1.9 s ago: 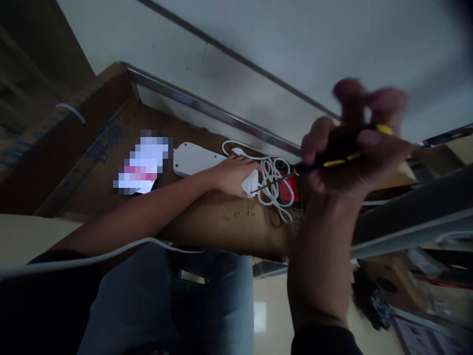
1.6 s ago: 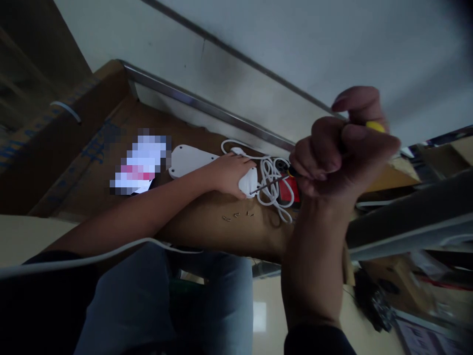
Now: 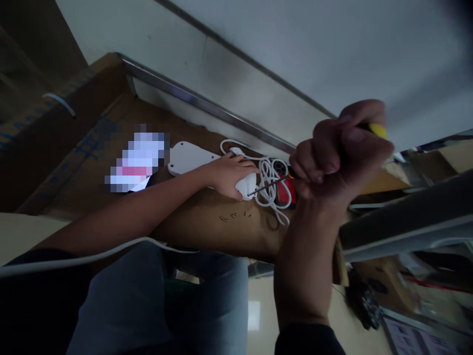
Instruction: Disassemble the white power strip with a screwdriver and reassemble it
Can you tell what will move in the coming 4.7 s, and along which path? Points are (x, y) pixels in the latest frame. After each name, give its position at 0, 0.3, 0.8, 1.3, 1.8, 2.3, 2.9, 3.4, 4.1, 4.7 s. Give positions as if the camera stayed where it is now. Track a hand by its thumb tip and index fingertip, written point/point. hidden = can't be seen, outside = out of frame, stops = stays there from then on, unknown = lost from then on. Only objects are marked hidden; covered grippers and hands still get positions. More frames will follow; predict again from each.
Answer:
black and yellow screwdriver: (316, 163) (324, 173) (330, 177) (330, 178) (325, 173) (321, 166) (324, 177) (322, 162) (326, 173) (323, 169)
left hand: (241, 199)/(261, 174) (239, 199)/(260, 174) (240, 199)/(260, 175) (240, 199)/(261, 175) (239, 199)/(260, 174) (240, 200)/(260, 175) (241, 200)/(259, 171) (244, 200)/(255, 171) (244, 201)/(251, 171) (241, 200)/(251, 171)
right hand: (347, 126)/(347, 131) (415, 145)/(354, 138) (412, 131)/(398, 127) (376, 152)/(360, 153) (417, 151)/(356, 148) (348, 146)/(349, 137) (379, 135)/(365, 136) (364, 115)/(326, 122) (378, 133)/(350, 131) (379, 139)/(366, 138)

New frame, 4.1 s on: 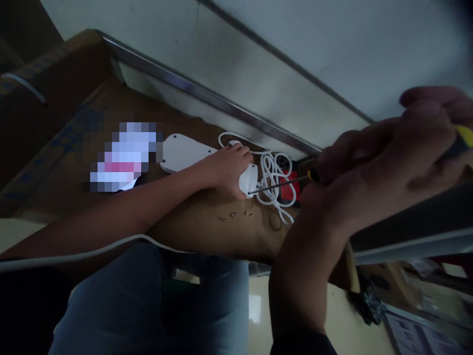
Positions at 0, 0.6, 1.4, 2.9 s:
black and yellow screwdriver: (347, 166) (341, 162) (334, 159) (346, 178)
right hand: (428, 108)/(386, 108) (426, 118)/(407, 117) outside/(365, 99) (430, 131)/(399, 118)

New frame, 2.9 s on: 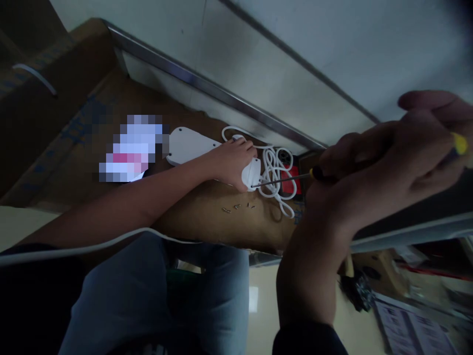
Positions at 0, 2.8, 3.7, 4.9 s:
black and yellow screwdriver: (347, 167) (346, 143) (413, 143) (332, 193)
right hand: (425, 122)/(398, 110) (408, 95)/(382, 100) outside/(431, 123) (381, 184)/(353, 184)

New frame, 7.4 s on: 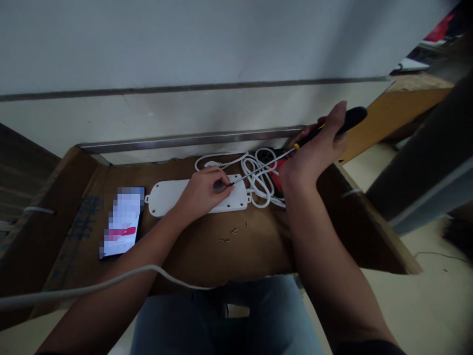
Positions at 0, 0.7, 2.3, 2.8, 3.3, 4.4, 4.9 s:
black and yellow screwdriver: (305, 141) (318, 134) hidden hidden (238, 117) (255, 119) (260, 115)
left hand: (233, 186)/(228, 188) (241, 205)/(234, 177) (243, 214)/(233, 177) stops
right hand: (348, 104)/(320, 125) (374, 94)/(334, 126) unknown

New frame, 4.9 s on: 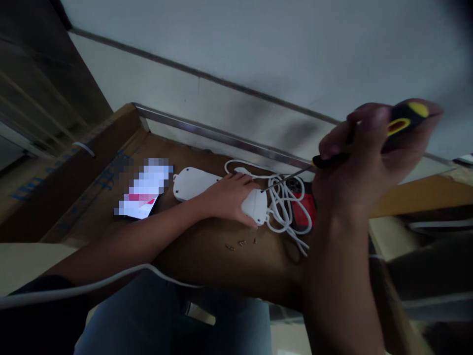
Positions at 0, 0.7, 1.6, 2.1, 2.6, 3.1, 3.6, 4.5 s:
black and yellow screwdriver: (340, 150) (339, 148) (347, 146) (341, 146) (340, 144) (341, 147) (339, 149) (334, 140)
right hand: (389, 109)/(390, 112) (374, 111)/(399, 116) (435, 106)/(384, 98) (424, 102)/(378, 96) (406, 106)/(381, 101) (420, 106)/(380, 101) (396, 106)/(387, 105) (402, 101)/(358, 80)

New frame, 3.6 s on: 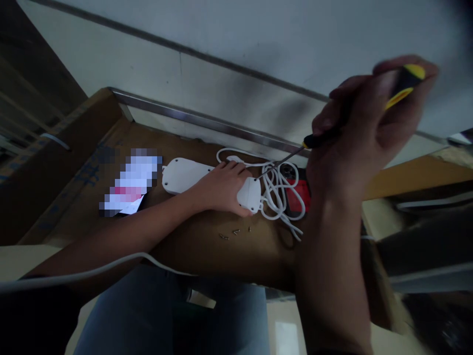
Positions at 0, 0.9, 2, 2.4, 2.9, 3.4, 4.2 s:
black and yellow screwdriver: (333, 128) (327, 118) (330, 125) (326, 124) (321, 123) (324, 120) (332, 127)
right hand: (397, 71)/(386, 72) (404, 66)/(355, 42) (328, 83)/(341, 97) unknown

